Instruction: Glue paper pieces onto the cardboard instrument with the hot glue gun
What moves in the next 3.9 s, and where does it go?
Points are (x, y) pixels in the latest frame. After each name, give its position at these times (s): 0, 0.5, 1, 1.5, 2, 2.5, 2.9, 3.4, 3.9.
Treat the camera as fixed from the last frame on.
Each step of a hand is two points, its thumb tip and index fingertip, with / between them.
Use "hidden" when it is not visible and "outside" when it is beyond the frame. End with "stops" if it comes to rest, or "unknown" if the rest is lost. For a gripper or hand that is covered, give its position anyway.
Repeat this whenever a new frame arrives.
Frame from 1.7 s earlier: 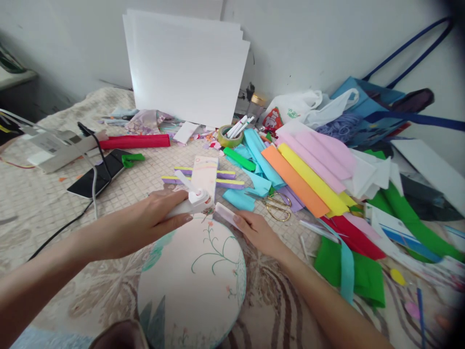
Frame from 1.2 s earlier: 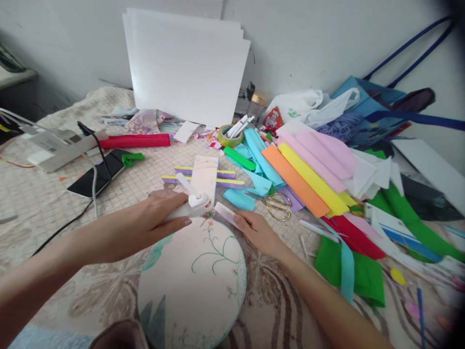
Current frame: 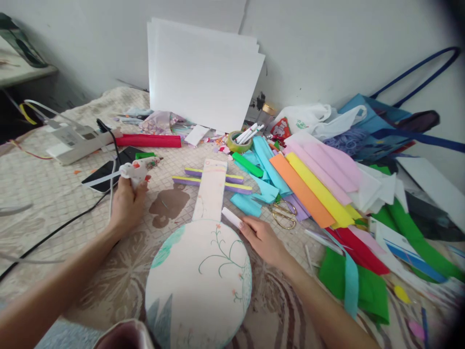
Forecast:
white hot glue gun: (136, 173) (144, 167) stops
small white paper strip: (234, 219) (231, 222) (230, 219) (228, 217) (225, 225) (225, 224) (226, 216) (226, 221) (227, 224)
left hand: (145, 183)/(140, 176) (151, 181)/(141, 172) (151, 184)/(137, 168) (146, 191)/(125, 172) (182, 235)/(189, 216) stops
right hand: (240, 223)/(243, 236) (237, 229)/(233, 232) (237, 226)/(233, 231) (235, 224)/(231, 221) (232, 233)/(229, 225) (231, 231)/(229, 224) (232, 223)/(231, 219) (233, 227)/(230, 225) (234, 226)/(231, 227)

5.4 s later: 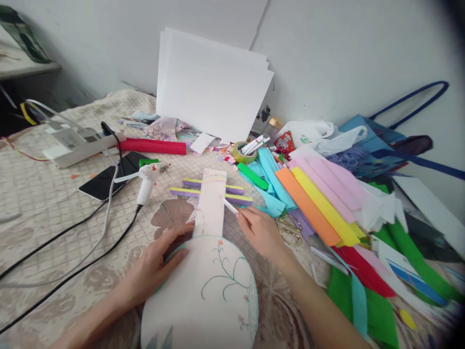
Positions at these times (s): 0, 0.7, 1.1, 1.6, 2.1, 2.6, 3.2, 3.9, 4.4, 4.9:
small white paper strip: (232, 208) (235, 200) (237, 199) (245, 208) (250, 216) (255, 214) (255, 232) (257, 238) (264, 239) (268, 239)
left hand: (185, 251)/(193, 229) (186, 250)/(193, 229) (186, 250)/(193, 230) (180, 242)/(186, 227) (177, 228)/(175, 225) (155, 219)/(154, 215) (184, 234)/(186, 217) (190, 215)/(190, 207) (185, 222)/(186, 214) (191, 238)/(193, 226)
right hand: (241, 213)/(237, 218) (242, 203)/(242, 212) (246, 204)/(241, 210) (252, 209)/(247, 219) (254, 217)/(246, 212) (253, 219)/(243, 217) (250, 238)/(242, 239) (252, 243)/(242, 245) (259, 242)/(246, 243) (262, 243)/(250, 245)

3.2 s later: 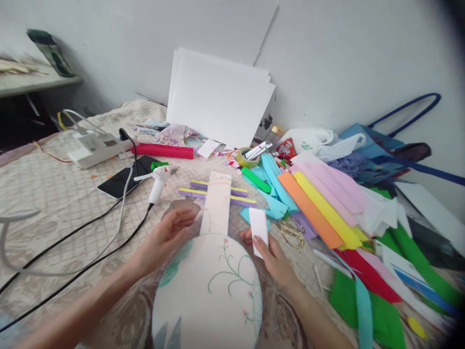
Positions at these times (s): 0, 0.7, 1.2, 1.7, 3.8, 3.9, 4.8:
small white paper strip: (259, 231) (262, 237) (268, 239) (272, 239) (292, 225) (291, 225) (263, 250)
left hand: (193, 229)/(195, 214) (198, 213)/(198, 206) (194, 219)/(194, 212) (200, 233)/(201, 224) unknown
right hand: (255, 236)/(246, 237) (256, 240)/(247, 242) (263, 239)/(251, 241) (265, 240)/(254, 242) (282, 231)/(280, 229) (280, 233)/(280, 230) (265, 243)/(262, 237)

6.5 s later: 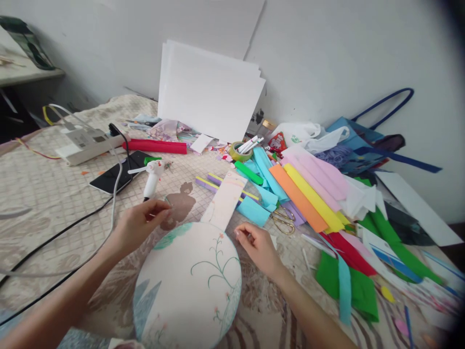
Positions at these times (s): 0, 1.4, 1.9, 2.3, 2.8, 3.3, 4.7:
white hot glue gun: (154, 173) (154, 173) (153, 174) (152, 168) (152, 144) (181, 172) (208, 197)
small white paper strip: (269, 246) (269, 246) (269, 246) (269, 246) (269, 246) hidden (281, 231)
round cardboard lute with floral drawing: (195, 267) (195, 267) (195, 267) (195, 268) (147, 276) (146, 264) (146, 264)
left hand: (170, 213)/(170, 211) (203, 200)/(198, 209) (159, 188)/(144, 181) (164, 176)/(159, 175) (167, 158)/(165, 166) (197, 191)/(186, 195) (207, 211)/(197, 214)
right hand: (237, 233)/(236, 239) (239, 236)/(235, 240) (235, 237)/(230, 235) (232, 240)/(227, 237) (209, 272)/(199, 264) (251, 245)/(250, 237) (276, 218)/(265, 221)

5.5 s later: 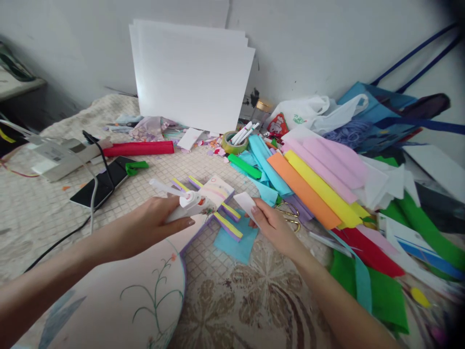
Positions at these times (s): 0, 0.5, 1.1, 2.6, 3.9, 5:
white hot glue gun: (193, 205) (194, 204) (199, 204) (201, 203) stops
small white paper strip: (248, 207) (260, 195) (249, 192) (248, 196) stops
left hand: (193, 221)/(172, 227) (193, 220)/(172, 226) (196, 222)/(181, 222) (198, 219)/(186, 219) stops
right hand: (253, 209)/(247, 215) (259, 198)/(256, 199) (243, 196)/(247, 195) (243, 199)/(243, 199) stops

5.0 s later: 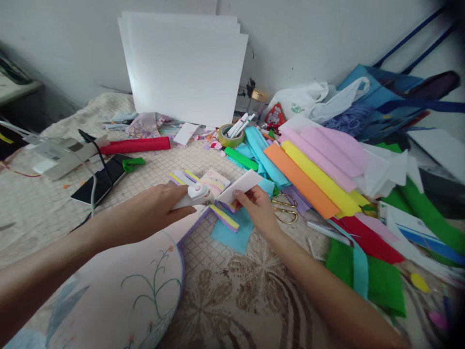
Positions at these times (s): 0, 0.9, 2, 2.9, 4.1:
white hot glue gun: (197, 196) (198, 195) (195, 196) (194, 196) (183, 195)
small white paper strip: (240, 188) (239, 188) (238, 188) (234, 187) (228, 187)
left hand: (194, 210)/(184, 209) (193, 210)/(180, 210) (192, 211)/(180, 212) (191, 212)/(176, 214) (187, 211)/(172, 215)
right hand: (235, 191)/(237, 193) (235, 192)/(238, 191) (234, 193)/(238, 192) (231, 195)/(232, 191) (227, 195)/(226, 191)

